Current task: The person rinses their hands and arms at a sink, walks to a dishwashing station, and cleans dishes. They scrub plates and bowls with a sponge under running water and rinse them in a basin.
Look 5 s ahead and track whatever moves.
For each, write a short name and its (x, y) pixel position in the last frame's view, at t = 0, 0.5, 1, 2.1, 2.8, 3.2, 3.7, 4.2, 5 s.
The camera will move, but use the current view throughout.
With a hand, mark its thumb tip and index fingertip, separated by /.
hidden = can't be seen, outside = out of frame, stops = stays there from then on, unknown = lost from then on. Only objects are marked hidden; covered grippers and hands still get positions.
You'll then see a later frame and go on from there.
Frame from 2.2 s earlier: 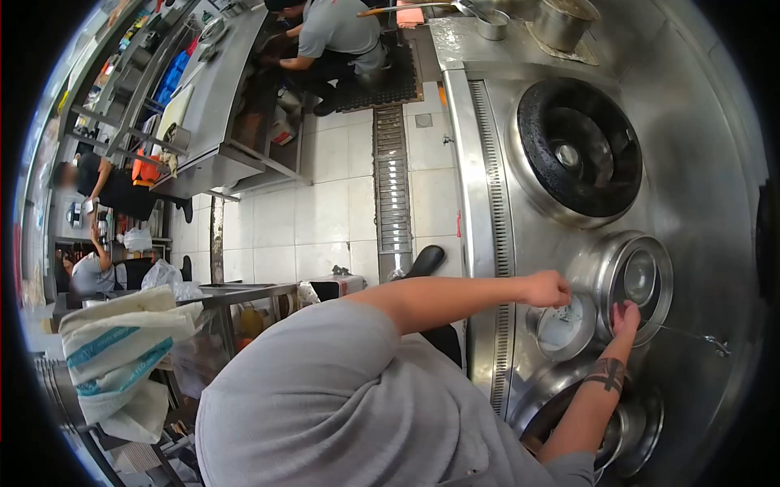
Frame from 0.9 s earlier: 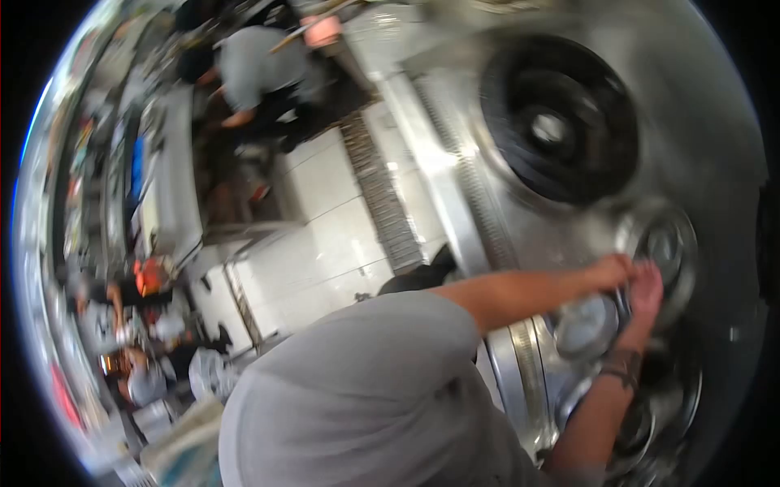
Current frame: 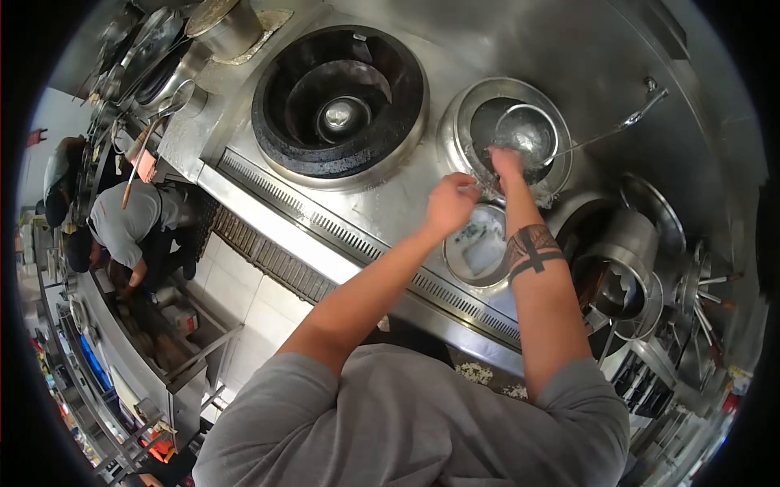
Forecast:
small steel bowl: (526, 135) (526, 135) (526, 135) (501, 153) (531, 146) (517, 156) (492, 149) outside outside
left hand: (478, 182)/(475, 177) (468, 154)/(481, 157) (514, 219)/(477, 181) (387, 181)/(390, 190) (421, 207)/(421, 217) (455, 154)/(459, 159) (431, 193)/(428, 193) (273, 193)/(277, 191) (250, 180)/(247, 182)
right hand: (496, 138)/(490, 144) (482, 123)/(467, 135) (516, 119)/(506, 116) (507, 141)/(518, 133) (545, 155)/(547, 151) (532, 184)/(539, 176) (490, 167)/(491, 163) outside outside

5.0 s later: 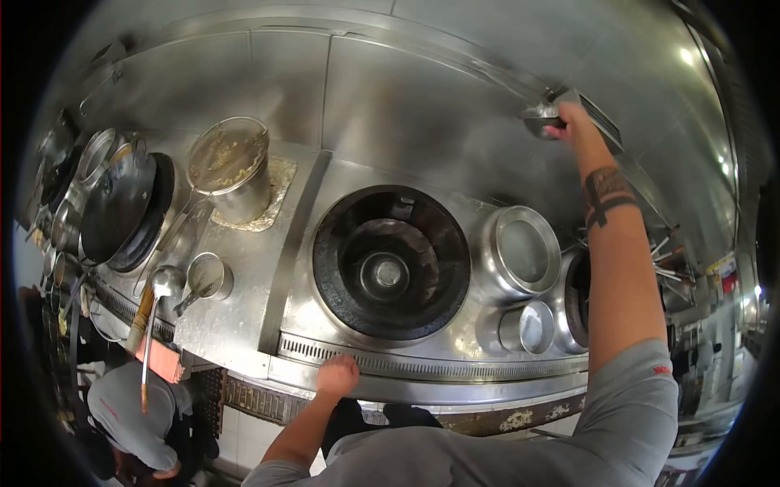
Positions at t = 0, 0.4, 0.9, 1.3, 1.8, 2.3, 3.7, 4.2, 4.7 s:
small steel bowl: (542, 119) (555, 103) (537, 242) (557, 179) (536, 121) (460, 153) (534, 249) (528, 240) (543, 263)
left hand: (353, 361)/(349, 363) (353, 362)/(348, 363) (355, 360)/(351, 362) (354, 361)/(349, 362) (350, 363)/(345, 362) (347, 363)/(342, 362) (501, 315)/(503, 320) (481, 294)/(477, 292) (446, 376)/(439, 374)
right hand: (551, 106)/(548, 109) (568, 123)/(581, 93) (533, 247)/(542, 244) (563, 187)/(559, 181) (552, 131)/(539, 129) (474, 158)/(488, 140) (521, 261)/(515, 256) (514, 257)/(525, 247) (537, 278)/(535, 267)

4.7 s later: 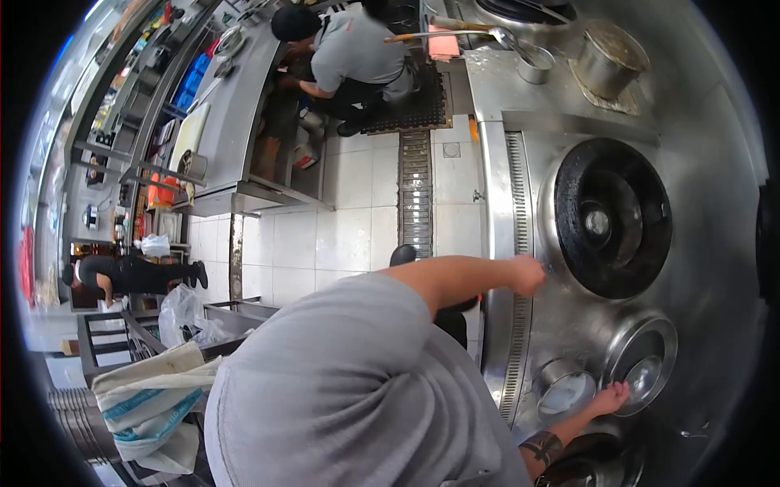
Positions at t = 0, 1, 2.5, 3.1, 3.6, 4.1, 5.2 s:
yellow cloth: hidden (183, 184) (183, 184) (183, 184) (183, 179) (185, 193) (217, 162)
left hand: (531, 287)/(530, 282) (299, 261)/(299, 262) (212, 241)/(215, 243) (189, 195)/(190, 191) (187, 190)/(189, 189) (174, 191)/(174, 184) (202, 180)/(205, 165)
right hand: (619, 385)/(628, 380) (470, 268)/(472, 272) (308, 147)/(309, 146) (276, 166)/(280, 169) (239, 187)/(244, 189) (189, 186)/(192, 189) (281, 219)/(287, 221)

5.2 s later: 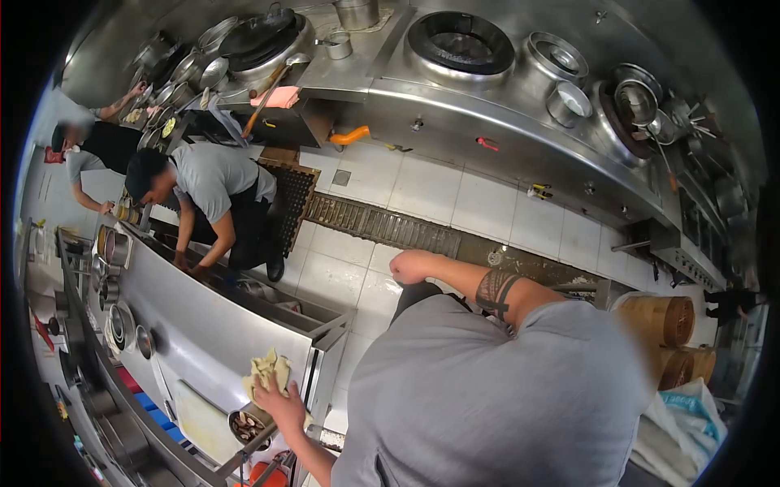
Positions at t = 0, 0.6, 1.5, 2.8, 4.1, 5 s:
left hand: (291, 383)/(272, 371) (360, 377)/(357, 375) (343, 268)/(341, 272) (606, 36)/(616, 33) (596, 69)/(592, 67) (689, 195)/(683, 193)
right hand: (395, 272)/(398, 271) (424, 210)/(427, 213) (516, 249)/(514, 252) (578, 253)/(573, 254) (628, 235)/(624, 235) (668, 256)/(664, 256)

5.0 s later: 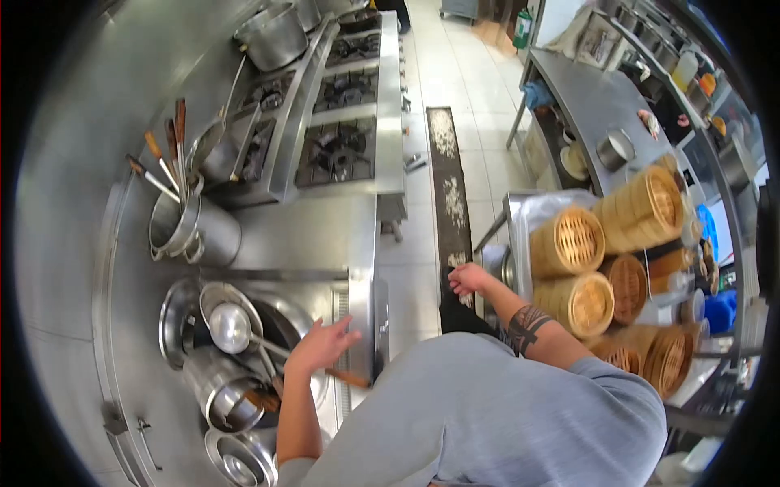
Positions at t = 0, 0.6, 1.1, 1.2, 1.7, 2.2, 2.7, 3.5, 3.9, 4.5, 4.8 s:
left hand: (359, 332)/(348, 316) (368, 221)/(353, 220) (403, 100)/(396, 100) (420, 91)/(415, 93) (424, 96)/(417, 102) (428, 57)/(425, 62) (441, 21)/(440, 24) (428, 27)/(429, 30) outside/(426, 2) outside outside
right hand: (450, 273)/(451, 277) (462, 176)/(465, 177) (530, 162)/(531, 163) (534, 186)/(536, 188) (513, 92)/(515, 99) (513, 73)/(516, 76) (507, 77)/(508, 81) (495, 8)/(496, 11) (503, 23)/(504, 24) outside outside

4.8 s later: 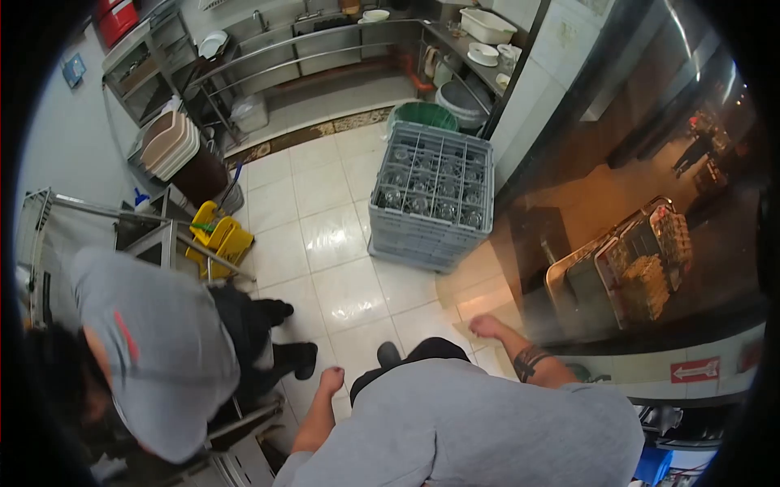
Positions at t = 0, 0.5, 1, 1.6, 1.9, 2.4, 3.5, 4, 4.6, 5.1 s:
left hand: (343, 367)/(342, 368) (313, 257)/(312, 262) (264, 239)/(266, 241) (262, 133)/(263, 138) (273, 108)/(274, 111) (278, 118)/(280, 121) (353, 18)/(354, 21) (374, 10)/(375, 11) (382, 11)/(382, 15) (372, 14)/(372, 17)
right hand: (468, 323)/(470, 328) (456, 313)/(453, 314) (361, 145)/(363, 152) (357, 151)/(359, 155) (369, 111)/(370, 112) (369, 88)/(370, 91) (378, 24)/(379, 27) (384, 11)/(385, 13) (379, 1)/outside outside

